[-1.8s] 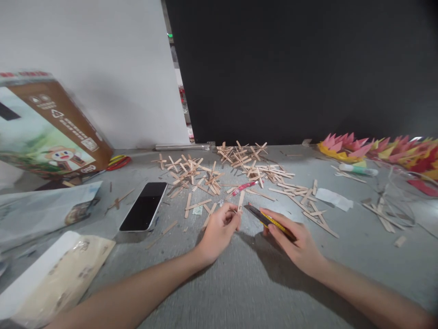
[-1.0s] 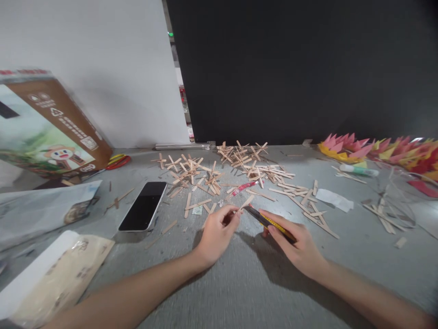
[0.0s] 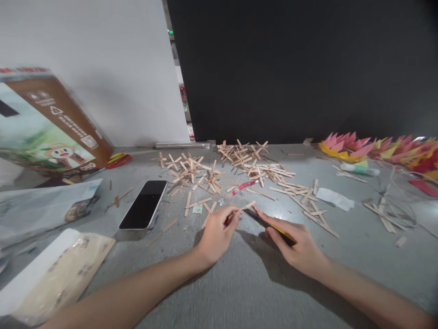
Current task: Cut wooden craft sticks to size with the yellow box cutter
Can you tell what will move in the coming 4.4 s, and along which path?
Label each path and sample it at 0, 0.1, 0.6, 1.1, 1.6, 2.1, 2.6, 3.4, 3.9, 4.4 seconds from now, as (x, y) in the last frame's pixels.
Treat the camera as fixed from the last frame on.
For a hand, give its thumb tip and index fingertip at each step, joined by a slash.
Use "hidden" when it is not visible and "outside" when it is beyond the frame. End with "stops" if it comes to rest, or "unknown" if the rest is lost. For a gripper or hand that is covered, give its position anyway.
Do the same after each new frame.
yellow and black box cutter: (272, 226) (271, 227) (271, 225) (271, 222) (268, 223) (269, 223) (266, 227) (269, 237) stops
short wooden craft stick: (247, 207) (248, 208) (245, 203) (245, 202) (245, 203) (243, 202) (239, 204) (242, 208) stops
left hand: (240, 213)/(243, 218) (241, 213)/(244, 217) (241, 211)/(242, 216) (243, 211)/(242, 217) (243, 212)/(243, 216) (242, 213)/(240, 210) (242, 216)/(240, 208) (243, 222)/(244, 208) (243, 222)/(243, 207) (244, 226)/(245, 209)
right hand: (271, 232)/(259, 216) (271, 231)/(259, 217) (270, 229)/(258, 214) (270, 229)/(259, 212) (271, 224)/(259, 212) (270, 228)/(259, 213) (267, 231)/(255, 216) (272, 243)/(257, 222) (272, 247)/(257, 223) (273, 248)/(257, 226)

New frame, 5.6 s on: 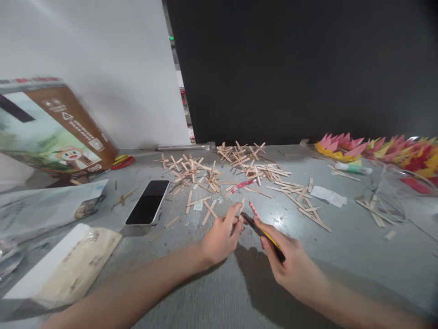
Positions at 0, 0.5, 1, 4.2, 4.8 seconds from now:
yellow and black box cutter: (264, 236) (264, 233) (272, 226) hidden (270, 230)
short wooden craft stick: (242, 209) (241, 209) (250, 212) (242, 228) (249, 234)
left hand: (240, 223)/(243, 207) (241, 223)/(243, 206) (247, 227)/(252, 210) (251, 243)/(247, 217) (253, 248)/(255, 222)
right hand: (265, 242)/(253, 223) (266, 240)/(253, 222) (280, 232)/(264, 220) unknown

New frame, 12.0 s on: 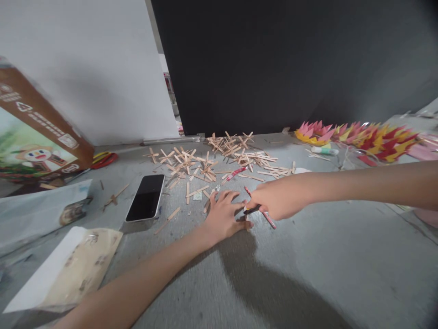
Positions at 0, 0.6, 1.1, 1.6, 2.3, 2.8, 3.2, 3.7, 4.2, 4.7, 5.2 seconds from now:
yellow and black box cutter: (254, 209) (254, 209) (254, 208) (253, 208) (256, 209) (258, 209) (267, 207) (274, 198) (264, 188) (255, 203) (255, 205)
short wooden craft stick: (245, 217) (246, 217) (244, 219) (244, 219) (245, 218) (245, 218) (246, 215) (246, 212) (234, 192) (229, 189) (230, 190)
left hand: (254, 225)/(250, 208) (255, 226)/(249, 210) (252, 230)/(253, 210) (251, 230)/(252, 207) (252, 229)/(252, 207) (250, 229)/(252, 206) (251, 228)/(250, 205) (253, 228)/(248, 204) (241, 203)/(235, 184) (237, 196)/(227, 180) (236, 199)/(233, 193)

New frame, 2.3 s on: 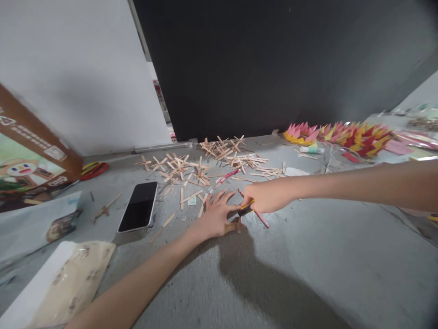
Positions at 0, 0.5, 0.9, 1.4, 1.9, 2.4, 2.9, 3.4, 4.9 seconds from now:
yellow and black box cutter: (248, 210) (251, 211) (259, 208) (265, 198) (256, 190) (248, 205) (248, 207) (248, 209) (249, 204)
short wooden craft stick: (239, 220) (239, 220) (240, 217) (240, 214) (227, 195) (222, 192) stops
left hand: (246, 230)/(245, 209) (245, 230)/(245, 208) (245, 230)/(244, 207) (247, 230)/(242, 206) (234, 205)/(228, 188) (230, 199)/(220, 184) (229, 202)/(227, 196) (228, 201)/(228, 196) (232, 200)/(226, 202)

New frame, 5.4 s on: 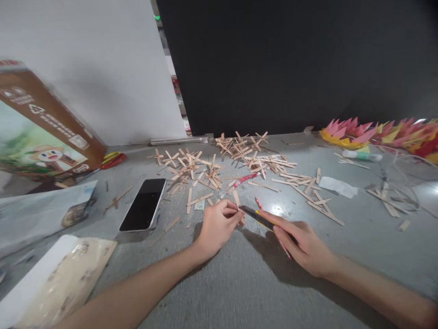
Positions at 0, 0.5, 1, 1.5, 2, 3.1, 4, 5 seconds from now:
yellow and black box cutter: (267, 222) (265, 223) (263, 228) (263, 231) stops
left hand: (246, 210)/(239, 214) (244, 212)/(238, 215) (242, 213)/(239, 216) (240, 213)/(241, 205) (241, 214)/(241, 205) (240, 212)/(241, 206) (243, 212)/(239, 215) (244, 212)/(240, 216)
right hand: (277, 230)/(261, 214) (276, 233)/(260, 214) (275, 243)/(260, 219) (271, 247)/(259, 222) (271, 247)/(259, 220) (272, 249)/(258, 220) (273, 250)/(259, 220) (277, 249)/(258, 218)

